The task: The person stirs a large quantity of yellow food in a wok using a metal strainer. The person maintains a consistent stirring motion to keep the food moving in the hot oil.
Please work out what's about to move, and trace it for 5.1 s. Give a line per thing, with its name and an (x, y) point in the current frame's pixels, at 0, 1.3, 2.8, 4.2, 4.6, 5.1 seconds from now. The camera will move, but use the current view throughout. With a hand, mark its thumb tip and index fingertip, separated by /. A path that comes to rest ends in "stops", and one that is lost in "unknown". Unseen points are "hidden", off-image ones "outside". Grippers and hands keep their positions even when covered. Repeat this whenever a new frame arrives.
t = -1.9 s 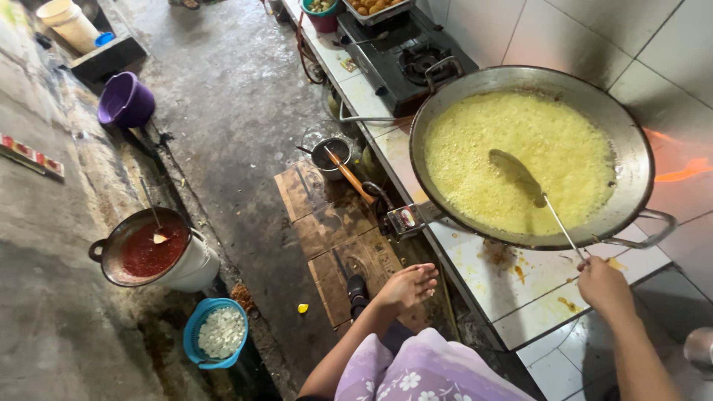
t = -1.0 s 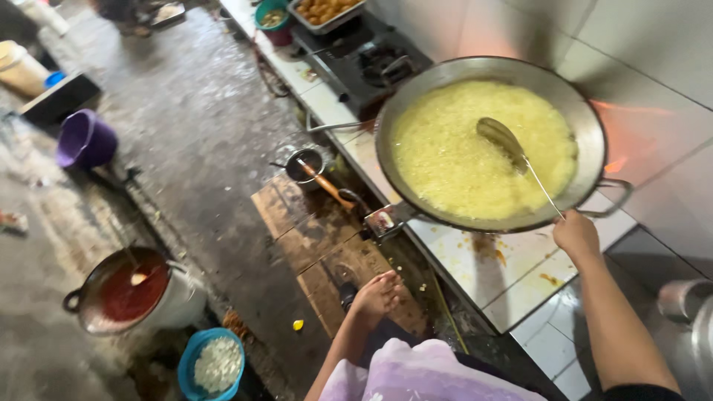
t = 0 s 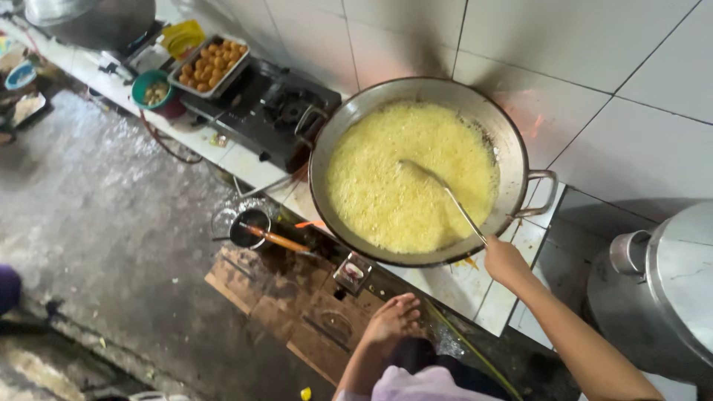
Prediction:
long-handled metal strainer: (438, 183) (449, 148) (495, 187) (481, 213) (490, 221) (475, 216)
left hand: (399, 303)/(410, 297) (464, 290)/(471, 284) (488, 297)/(499, 302) (467, 310)/(478, 316) (457, 315)/(467, 322) (420, 311)/(431, 316)
right hand: (491, 250)/(491, 248) (485, 193)/(483, 192) (498, 260)/(498, 261) (489, 291)/(484, 294) (490, 315)/(484, 317) (475, 318)/(479, 318)

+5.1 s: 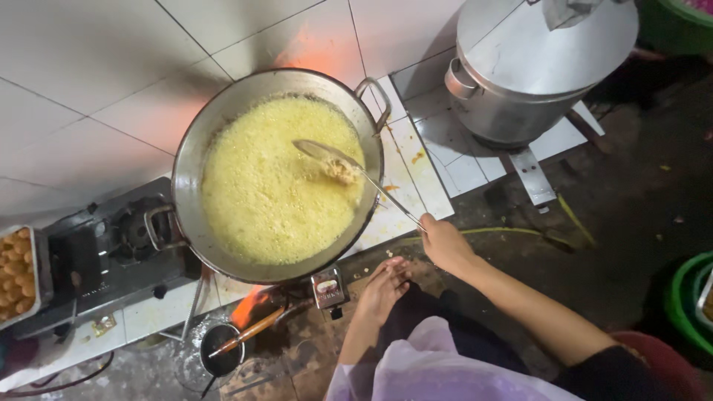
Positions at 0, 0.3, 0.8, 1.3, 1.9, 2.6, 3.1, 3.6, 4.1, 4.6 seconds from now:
long-handled metal strainer: (350, 167) (342, 148) (328, 161) (319, 198) (244, 146) (284, 182) (303, 214) (318, 238) (309, 240) (287, 228)
left hand: (389, 267)/(398, 260) (379, 276)/(389, 268) (338, 294)/(350, 285) (336, 290)/(349, 282) (321, 299)/(329, 293) (334, 299)/(347, 292) (348, 297)/(361, 292) (345, 303)/(358, 296) (335, 306)/(346, 298) (318, 317)/(327, 306)
right hand: (422, 230)/(425, 227) (410, 222)/(411, 219) (371, 229)/(374, 229) (371, 258)/(372, 259) (307, 177)/(309, 174) (349, 215)/(349, 213) (386, 245)/(383, 235) (412, 256)/(401, 239) (394, 268)/(390, 260) (365, 251)/(364, 246)

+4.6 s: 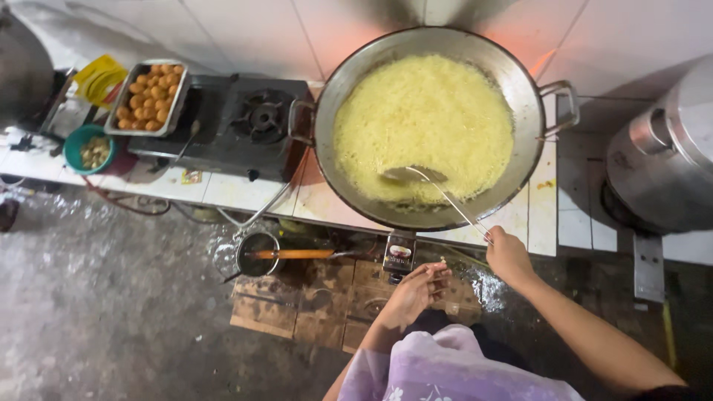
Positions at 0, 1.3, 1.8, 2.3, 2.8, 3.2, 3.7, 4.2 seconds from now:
long-handled metal strainer: (427, 180) (393, 137) (422, 152) (470, 173) (482, 169) (463, 160) (445, 153) (457, 133)
left hand: (430, 271)/(443, 267) (411, 277)/(423, 269) (430, 273)/(440, 266) (461, 281)/(472, 273) (448, 289)/(459, 280) (424, 262)/(436, 256) (410, 261)/(423, 256) (431, 258)/(447, 251)
right hand: (491, 241)/(491, 236) (456, 171)/(442, 161) (482, 186)/(480, 182) (549, 223)/(535, 211) (576, 197)/(564, 188) (537, 201)/(538, 190) (501, 195)/(515, 199) (523, 164)/(533, 173)

